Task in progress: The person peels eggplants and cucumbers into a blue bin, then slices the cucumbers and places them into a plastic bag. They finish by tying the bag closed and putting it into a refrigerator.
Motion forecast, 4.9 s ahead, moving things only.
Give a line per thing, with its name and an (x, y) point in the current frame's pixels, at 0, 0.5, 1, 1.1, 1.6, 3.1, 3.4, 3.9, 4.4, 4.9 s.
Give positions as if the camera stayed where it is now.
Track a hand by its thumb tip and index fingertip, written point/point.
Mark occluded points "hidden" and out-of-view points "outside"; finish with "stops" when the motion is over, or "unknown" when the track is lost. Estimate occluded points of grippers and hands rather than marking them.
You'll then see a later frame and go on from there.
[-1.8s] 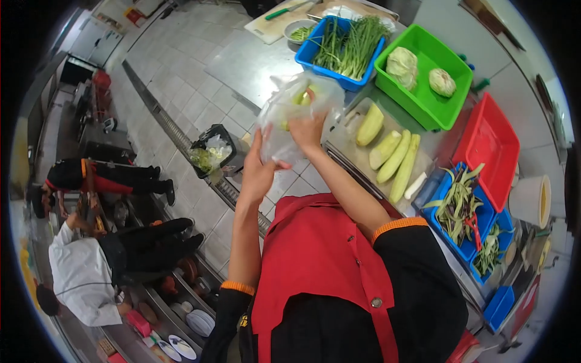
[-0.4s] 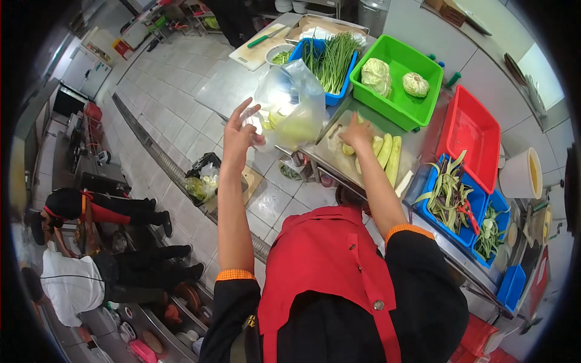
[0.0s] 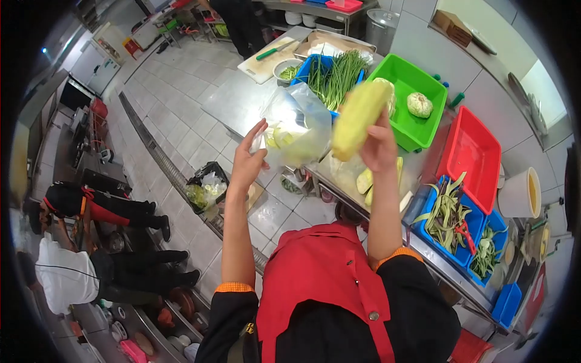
clear plastic bag: (296, 125) (307, 142) (312, 143) (307, 145) (307, 146) (277, 151) (215, 187) (185, 255) (144, 257) (105, 216)
thick peeled cucumber: (360, 118) (316, 129) (317, 131) (312, 131) (310, 136) hidden hidden hidden hidden hidden
bunch of three peeled cucumbers: (374, 181) (374, 181) (383, 174) (384, 173) (379, 167) (273, 144) (203, 179) (177, 252) hidden hidden
left hand: (263, 151)/(262, 118) (270, 158)/(261, 120) (281, 157)/(278, 127) (279, 158)/(274, 128) (278, 159)/(275, 130) (233, 143)/(194, 120) (182, 180)/(145, 164) (170, 266)/(168, 264) (131, 245)/(128, 249) (110, 220)/(99, 218)
right hand: (360, 123)/(366, 91) (346, 140)/(364, 121) (358, 177)/(384, 158) (359, 179)/(386, 160) (362, 182)/(379, 157) (290, 151)/(293, 127) (282, 142)/(284, 130) (183, 226)/(185, 228) (144, 247)/(143, 241) (105, 216)/(104, 211)

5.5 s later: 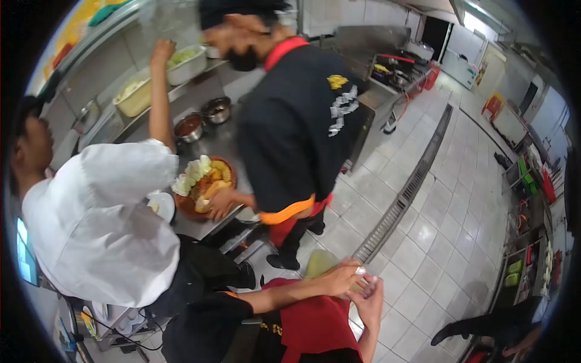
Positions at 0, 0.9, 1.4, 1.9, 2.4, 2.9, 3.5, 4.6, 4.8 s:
clear plastic bag: (329, 270) (431, 150) (430, 110) (445, 94) (458, 88) (472, 74) (468, 76) (474, 72) (474, 69)
left hand: (358, 278)/(362, 277) (436, 156)/(435, 155) (443, 117)/(442, 119) (452, 99)/(451, 96) (457, 88)/(456, 87) (468, 72)/(467, 72) (471, 75)/(471, 76) (474, 71)/(475, 71) (475, 71)/(474, 71)
right hand: (349, 288)/(363, 279) (457, 159)/(454, 155) (448, 115)/(446, 111) (453, 101)/(452, 104) (458, 90)/(458, 91) (474, 76)/(474, 76) (472, 79)/(470, 79) (476, 72)/(475, 72) (476, 69)/(475, 70)

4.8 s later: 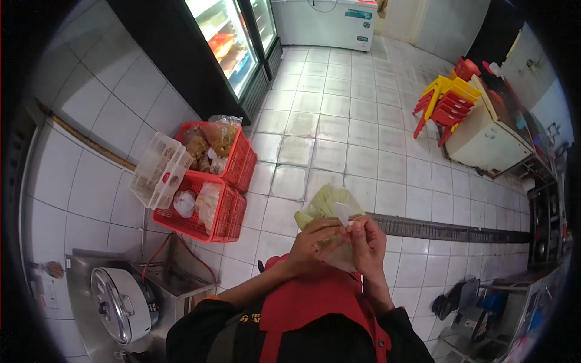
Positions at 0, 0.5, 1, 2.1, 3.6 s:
clear plastic bag: (332, 222) (345, 91) (307, 38) (284, 14) (234, 56)
left hand: (339, 240)/(340, 231) (336, 96)/(341, 97) (314, 43)/(316, 45) (295, 14)/(292, 12) (238, 67)/(235, 66)
right hand: (356, 222)/(347, 226) (358, 75)/(354, 83) (321, 37)/(317, 32) (295, 12)/(295, 15) (216, 49)/(212, 49)

